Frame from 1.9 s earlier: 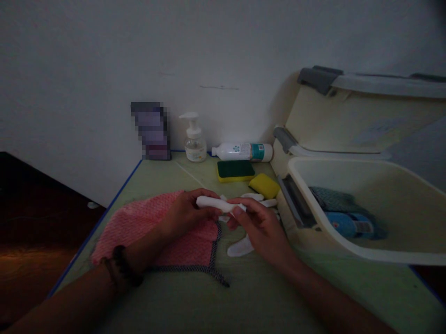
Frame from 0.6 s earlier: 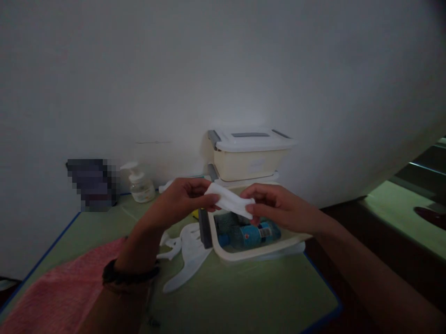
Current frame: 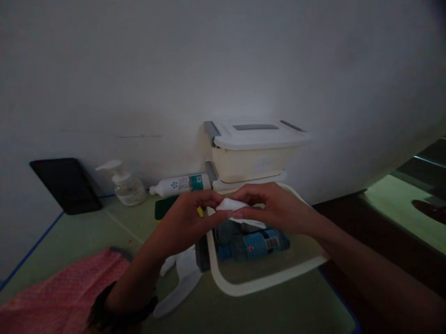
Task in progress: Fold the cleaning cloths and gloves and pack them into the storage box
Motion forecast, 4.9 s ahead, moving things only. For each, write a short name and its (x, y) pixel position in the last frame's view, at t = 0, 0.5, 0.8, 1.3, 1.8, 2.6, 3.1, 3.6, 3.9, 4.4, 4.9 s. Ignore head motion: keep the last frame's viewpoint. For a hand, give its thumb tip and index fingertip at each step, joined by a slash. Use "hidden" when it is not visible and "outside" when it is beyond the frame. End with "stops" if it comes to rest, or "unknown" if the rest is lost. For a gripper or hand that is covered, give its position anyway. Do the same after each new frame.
white glove: (236, 209) (216, 218) (215, 215) (218, 213) (242, 206) (249, 213) (246, 219) (242, 221) (264, 215) (259, 214) (256, 215)
left hand: (232, 213)/(230, 214) (124, 200)/(109, 190) (123, 199)/(112, 192) (124, 202)/(114, 195) (178, 186)/(172, 167) (226, 212)/(233, 204) (226, 212)/(231, 213) (215, 203)/(222, 196) (217, 202)/(224, 198) stops
right hand: (234, 216)/(227, 208) (211, 218)/(208, 217) (211, 215)/(209, 216) (214, 212)/(211, 211) (240, 209)/(235, 206) (247, 212)/(239, 211) (247, 219)/(240, 217) (244, 219)/(237, 219) (266, 212)/(260, 214) (263, 210)/(255, 207) (265, 217)/(249, 216)

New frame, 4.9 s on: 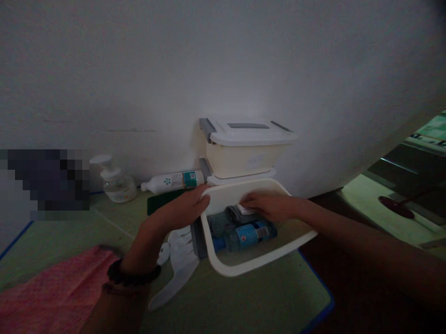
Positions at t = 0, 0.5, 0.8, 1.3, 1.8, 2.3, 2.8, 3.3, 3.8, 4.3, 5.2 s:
white glove: (182, 260) (182, 260) (182, 260) (182, 260) (171, 243) (121, 276) (125, 265) (109, 304) (125, 277) (115, 283) (130, 275)
left hand: (211, 196)/(218, 194) (209, 193)/(212, 192) (174, 225)/(183, 213) (120, 255)/(134, 241) (142, 237)/(154, 231) (102, 280)/(105, 247) (111, 258)/(101, 250) (119, 272)/(113, 273) (124, 275)/(118, 246) (110, 258)/(105, 260) (124, 278)/(126, 248)
right hand: (255, 211)/(241, 210) (250, 207)/(244, 210) (219, 214)/(216, 217) (167, 253)/(172, 248) (179, 253)/(170, 252) (144, 253)/(142, 253) (141, 266)/(148, 237) (127, 292)/(129, 263) (145, 262)/(142, 260) (128, 291)/(133, 275) (137, 266)/(145, 256)

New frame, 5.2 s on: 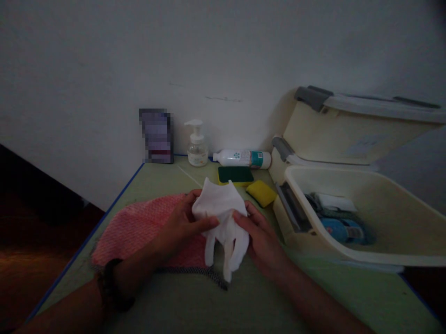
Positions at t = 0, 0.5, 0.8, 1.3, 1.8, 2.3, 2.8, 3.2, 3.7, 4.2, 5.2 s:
white glove: (223, 218) (222, 214) (225, 212) (226, 215) (222, 215) (226, 214) (232, 208) (229, 230) (230, 241) (229, 251) (229, 254)
left hand: (219, 218)/(212, 197) (219, 218)/(208, 192) (223, 229)/(215, 192) (225, 237)/(215, 185) (218, 216)/(207, 182) (225, 238)/(218, 188) (226, 233)/(217, 190) (216, 205)/(206, 182) (219, 212)/(218, 209) (222, 223)/(221, 218) (219, 219)/(221, 214)
right hand: (231, 212)/(229, 208) (226, 221)/(227, 204) (230, 213)/(233, 202) (233, 212)/(235, 203) (233, 212)/(230, 206) (242, 202)/(245, 204) (251, 198)/(254, 199) (239, 213)/(237, 208) (232, 211)/(231, 210) (230, 217)/(232, 217) (231, 219)/(235, 215)

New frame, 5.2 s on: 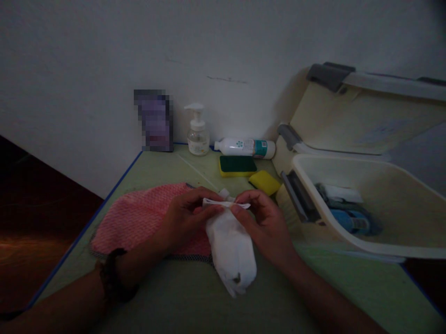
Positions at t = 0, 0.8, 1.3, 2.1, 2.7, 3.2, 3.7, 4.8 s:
left hand: (221, 208)/(223, 203) (220, 207)/(217, 205) (218, 205)/(221, 206) (218, 202)/(223, 202) (211, 193)/(210, 199) (218, 206)/(216, 204) (218, 208)/(220, 206) (214, 200)/(203, 188)
right hand: (234, 208)/(238, 204) (232, 208)/(231, 206) (237, 204)/(234, 205) (241, 202)/(236, 209) (241, 201)/(241, 195) (237, 206)/(235, 203) (242, 205)/(241, 204) (231, 210)/(233, 199)

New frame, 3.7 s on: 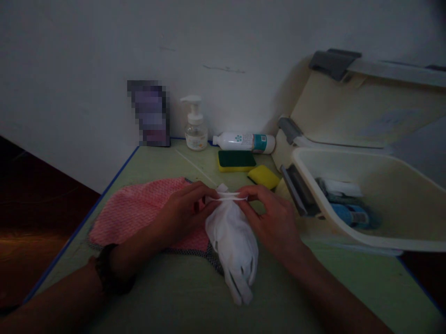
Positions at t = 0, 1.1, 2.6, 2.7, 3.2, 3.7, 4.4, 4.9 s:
white glove: (232, 239) (228, 233) (236, 185) (253, 167) (303, 142) (304, 136) (275, 165) (270, 143)
left hand: (216, 203)/(218, 201) (211, 195)/(201, 183) (262, 144)/(252, 132) (256, 149)/(249, 112) (260, 129)/(255, 117) (271, 148)/(248, 128) (216, 198)/(243, 155) (212, 144)/(221, 117)
right hand: (241, 200)/(239, 199) (229, 205)/(231, 194) (281, 104)/(281, 130) (322, 78)/(313, 111) unknown

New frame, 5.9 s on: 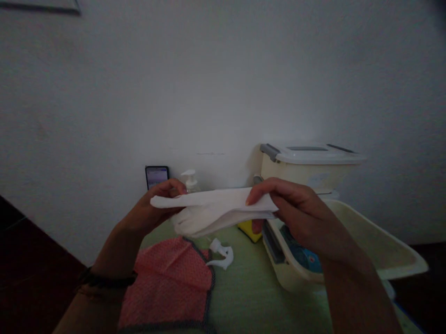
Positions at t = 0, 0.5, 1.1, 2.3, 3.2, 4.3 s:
white glove: (217, 209) (234, 227) (209, 242) (221, 215) (229, 228) (221, 224)
left hand: (189, 206)/(182, 198) (206, 226)/(220, 206) (229, 234)/(221, 230) (212, 218)/(206, 225) (217, 237)/(219, 225) (221, 216)/(218, 212)
right hand: (263, 198)/(249, 204) (228, 228)/(223, 208) (221, 224)/(220, 218) (248, 197)/(246, 192) (237, 201)/(241, 192) (240, 213)/(246, 210)

